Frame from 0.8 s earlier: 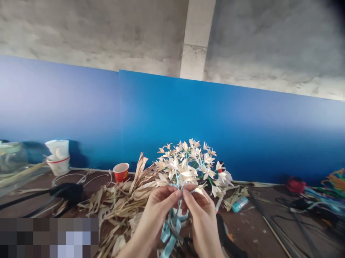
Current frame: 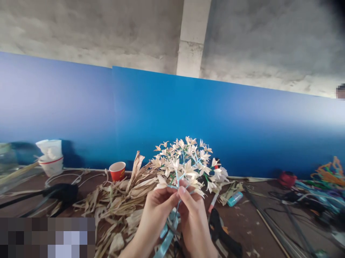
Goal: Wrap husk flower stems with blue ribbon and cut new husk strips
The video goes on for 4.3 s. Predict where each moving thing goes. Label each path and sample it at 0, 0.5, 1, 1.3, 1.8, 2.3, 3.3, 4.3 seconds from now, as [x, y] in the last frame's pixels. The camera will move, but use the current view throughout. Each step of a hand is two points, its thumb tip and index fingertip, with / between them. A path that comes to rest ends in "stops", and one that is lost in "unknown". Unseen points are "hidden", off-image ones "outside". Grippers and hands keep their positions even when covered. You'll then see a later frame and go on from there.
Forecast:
husk flower sprig with blue-wrapped stem: [178, 181] [179, 180] [175, 183] [174, 184] [175, 185] [168, 182] [212, 119] [209, 126]
left hand: [183, 194]/[182, 194] [175, 188]/[177, 184] [170, 187]/[172, 183] [171, 187]/[170, 187] [175, 189]/[171, 191] [165, 181]/[164, 176] [178, 189]/[181, 184] [173, 187]/[176, 182]
right hand: [181, 189]/[179, 185] [179, 188]/[178, 186] [174, 191]/[173, 191] [173, 191]/[170, 190] [177, 190]/[173, 196] [171, 191]/[171, 194] [213, 129]/[213, 130] [208, 133]/[211, 134]

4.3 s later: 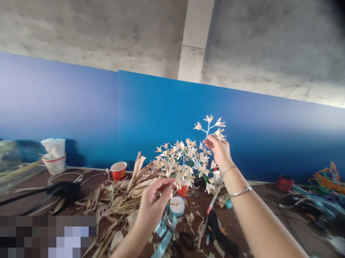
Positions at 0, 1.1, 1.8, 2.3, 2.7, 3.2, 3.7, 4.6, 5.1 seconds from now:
husk flower sprig with blue-wrapped stem: [209, 130] hidden [198, 151] hidden hidden hidden hidden hidden hidden
dried corn husk piece: hidden hidden [146, 212] [146, 212] [146, 212] [150, 211] [123, 185] [127, 198] [133, 205]
black-handled scissors: [180, 241] [180, 241] [180, 241] [180, 241] [180, 241] [176, 242] [175, 234] [143, 245] [147, 239]
loose light blue ribbon strip: [163, 244] [163, 244] [163, 244] [163, 244] [163, 244] [163, 244] [162, 254] outside outside

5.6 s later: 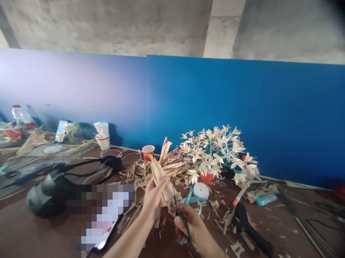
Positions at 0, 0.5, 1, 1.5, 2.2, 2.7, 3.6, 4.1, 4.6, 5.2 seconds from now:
loose light blue ribbon strip: [182, 241] [182, 242] [187, 246] stops
right hand: [177, 219]/[173, 213] [176, 218]/[174, 214] [177, 218]/[174, 213] [177, 222]/[175, 217] [177, 223]/[176, 220] [176, 230]/[175, 223] [175, 227]/[175, 222] stops

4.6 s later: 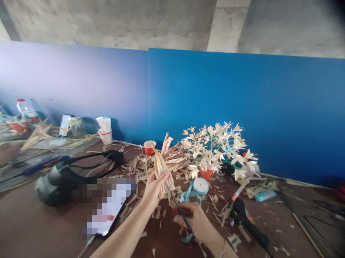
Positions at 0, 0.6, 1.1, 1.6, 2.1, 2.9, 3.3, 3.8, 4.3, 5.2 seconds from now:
loose light blue ribbon strip: [188, 238] [187, 237] [186, 237] [186, 238] [187, 237] [186, 236] [186, 236] [181, 226] [180, 227] hidden
left hand: [169, 173]/[166, 172] [168, 173]/[165, 172] [169, 174]/[166, 174] [169, 174]/[166, 174] [167, 172]/[164, 170] [173, 178]/[171, 177] [173, 178]/[170, 178] [168, 173]/[166, 172] [167, 172]/[164, 172] [170, 175]/[167, 175]
right hand: [173, 218]/[174, 212] [173, 218]/[174, 212] [172, 215]/[173, 211] [171, 215]/[172, 211] [177, 217]/[177, 213] [180, 216]/[179, 214] [180, 216]/[179, 214] [180, 214]/[180, 213] [178, 219]/[177, 214] [174, 216]/[175, 213]

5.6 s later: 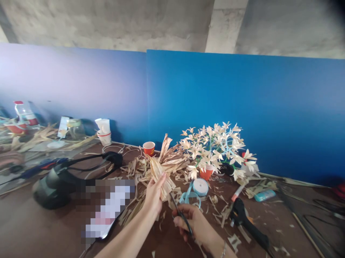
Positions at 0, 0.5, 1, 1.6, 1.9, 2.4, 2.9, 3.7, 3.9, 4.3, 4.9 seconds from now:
dried corn husk piece: [160, 176] [162, 177] [162, 179] [163, 180] [157, 175] [163, 177] [163, 174] [165, 175] [164, 174] [166, 170] [171, 180]
black-handled scissors: [179, 212] [179, 212] [178, 212] [180, 211] [181, 209] [183, 207] [184, 206] [181, 208] [181, 208] [181, 211] [180, 216]
left hand: [167, 174]/[164, 174] [168, 175]/[166, 177] [167, 175]/[166, 178] [169, 178]/[168, 181] [165, 174]/[163, 171] [171, 176]/[171, 177] [170, 178]/[168, 174] [171, 179]/[170, 180] [172, 179]/[171, 181] [168, 179]/[165, 176] [169, 190]/[171, 184]
right hand: [173, 219]/[174, 217] [173, 217]/[173, 214] [171, 217]/[172, 214] [173, 214]/[174, 213] [175, 214]/[176, 214] [177, 210]/[178, 209] [179, 207]/[179, 207] [175, 212]/[176, 211] [175, 210]/[175, 210] [179, 218]/[179, 218] [179, 227]/[177, 223]

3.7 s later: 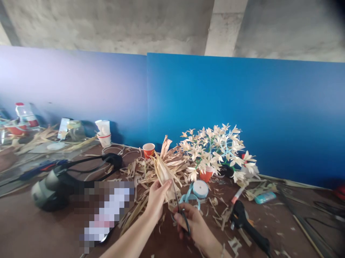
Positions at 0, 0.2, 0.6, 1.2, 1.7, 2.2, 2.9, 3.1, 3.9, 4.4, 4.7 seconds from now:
dried corn husk piece: [164, 176] [164, 176] [166, 172] [171, 181] [173, 183] [167, 175] [165, 178] stops
black-handled scissors: [181, 211] [181, 210] [181, 214] [180, 219] [180, 221] [180, 216] [180, 209] stops
left hand: [171, 181]/[170, 182] [172, 181]/[171, 183] [167, 181]/[165, 178] [169, 192]/[171, 186] [169, 195]/[172, 188] [169, 184]/[168, 181] [172, 181]/[171, 183] [172, 182]/[171, 184] [171, 179]/[170, 183] stops
right hand: [175, 214]/[175, 213] [175, 213]/[175, 213] [179, 221]/[178, 220] [178, 230]/[176, 225] [178, 236]/[176, 228] [177, 227]/[176, 221] [176, 212]/[176, 211] [176, 211]/[176, 211] [175, 212]/[177, 211] [175, 213]/[178, 212] [175, 215]/[178, 212]

